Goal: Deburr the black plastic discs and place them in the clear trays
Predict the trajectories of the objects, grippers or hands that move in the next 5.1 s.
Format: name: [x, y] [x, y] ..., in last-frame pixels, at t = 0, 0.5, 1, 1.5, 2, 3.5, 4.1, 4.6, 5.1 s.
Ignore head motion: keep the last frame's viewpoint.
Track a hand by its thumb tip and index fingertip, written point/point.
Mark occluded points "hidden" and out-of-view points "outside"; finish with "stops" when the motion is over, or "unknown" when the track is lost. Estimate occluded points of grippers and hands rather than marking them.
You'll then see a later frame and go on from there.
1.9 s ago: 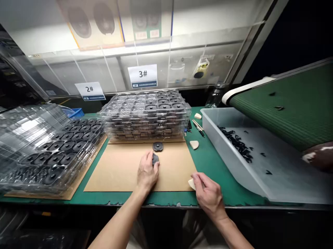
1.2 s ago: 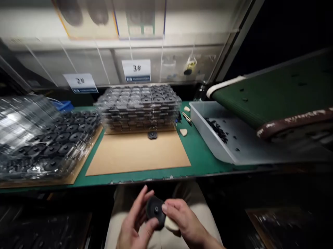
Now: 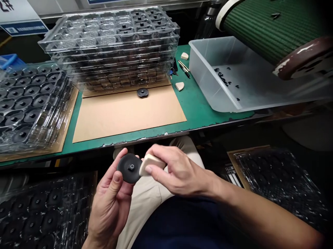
black plastic disc: [131, 168] [133, 167] [135, 167] [132, 163] [140, 177] [131, 172] [138, 195] [116, 164] [128, 169]
beige deburring block: [151, 165] [150, 154] [149, 156] [149, 165] [141, 166] [138, 163] [128, 189] [130, 165] [137, 146]
left hand: [120, 169]/[125, 153] [118, 165]/[126, 153] [120, 163]/[127, 150] [122, 160]/[129, 148] [130, 160]/[142, 156] [121, 165]/[131, 157] [128, 170]/[140, 173] [120, 173]/[106, 155] [119, 170]/[122, 155]
right hand: [150, 164]/[150, 163] [152, 160]/[158, 163] [150, 161]/[159, 164] [149, 162]/[157, 165] [146, 167]/[140, 162] [139, 165]/[141, 167] [135, 180]/[125, 182] [127, 166]/[137, 169] [139, 151]/[132, 145]

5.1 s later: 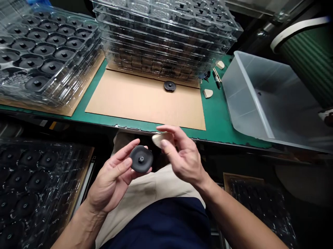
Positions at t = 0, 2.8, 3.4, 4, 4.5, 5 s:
black plastic disc: [170, 86] [170, 86] [170, 90] [168, 147] [157, 153] [155, 154]
beige deburring block: [162, 140] hidden [200, 125] [179, 162] [177, 152] [179, 162]
left hand: [133, 157]/[138, 143] outside [167, 94]/[176, 86] [169, 153]/[169, 132] [158, 160]/[153, 136] [150, 146]/[154, 137]

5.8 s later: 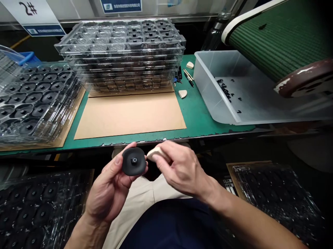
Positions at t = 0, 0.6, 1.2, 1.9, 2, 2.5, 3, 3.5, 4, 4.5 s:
black plastic disc: [134, 162] [141, 172] [136, 166] [137, 186] [138, 168] [140, 188] [140, 169] [139, 162] [138, 169] [138, 165]
beige deburring block: [157, 154] [145, 161] [151, 162] [134, 178] [139, 159] [133, 181] [143, 160] [143, 158] [139, 158] [154, 177]
left hand: [121, 156]/[132, 147] [130, 160]/[143, 160] [128, 156]/[137, 150] [134, 160]/[146, 168] [129, 157]/[141, 154] [134, 163]/[142, 166] [130, 162]/[138, 154] [137, 167]/[129, 147] [129, 168]/[134, 153] [137, 155]/[139, 150]
right hand: [158, 155]/[161, 159] [151, 167]/[150, 164] [151, 163]/[156, 167] [142, 176]/[133, 174] [144, 164]/[143, 161] [141, 177]/[132, 175] [146, 160]/[145, 160] [142, 159]/[150, 166] [141, 160]/[140, 157] [147, 164]/[148, 173]

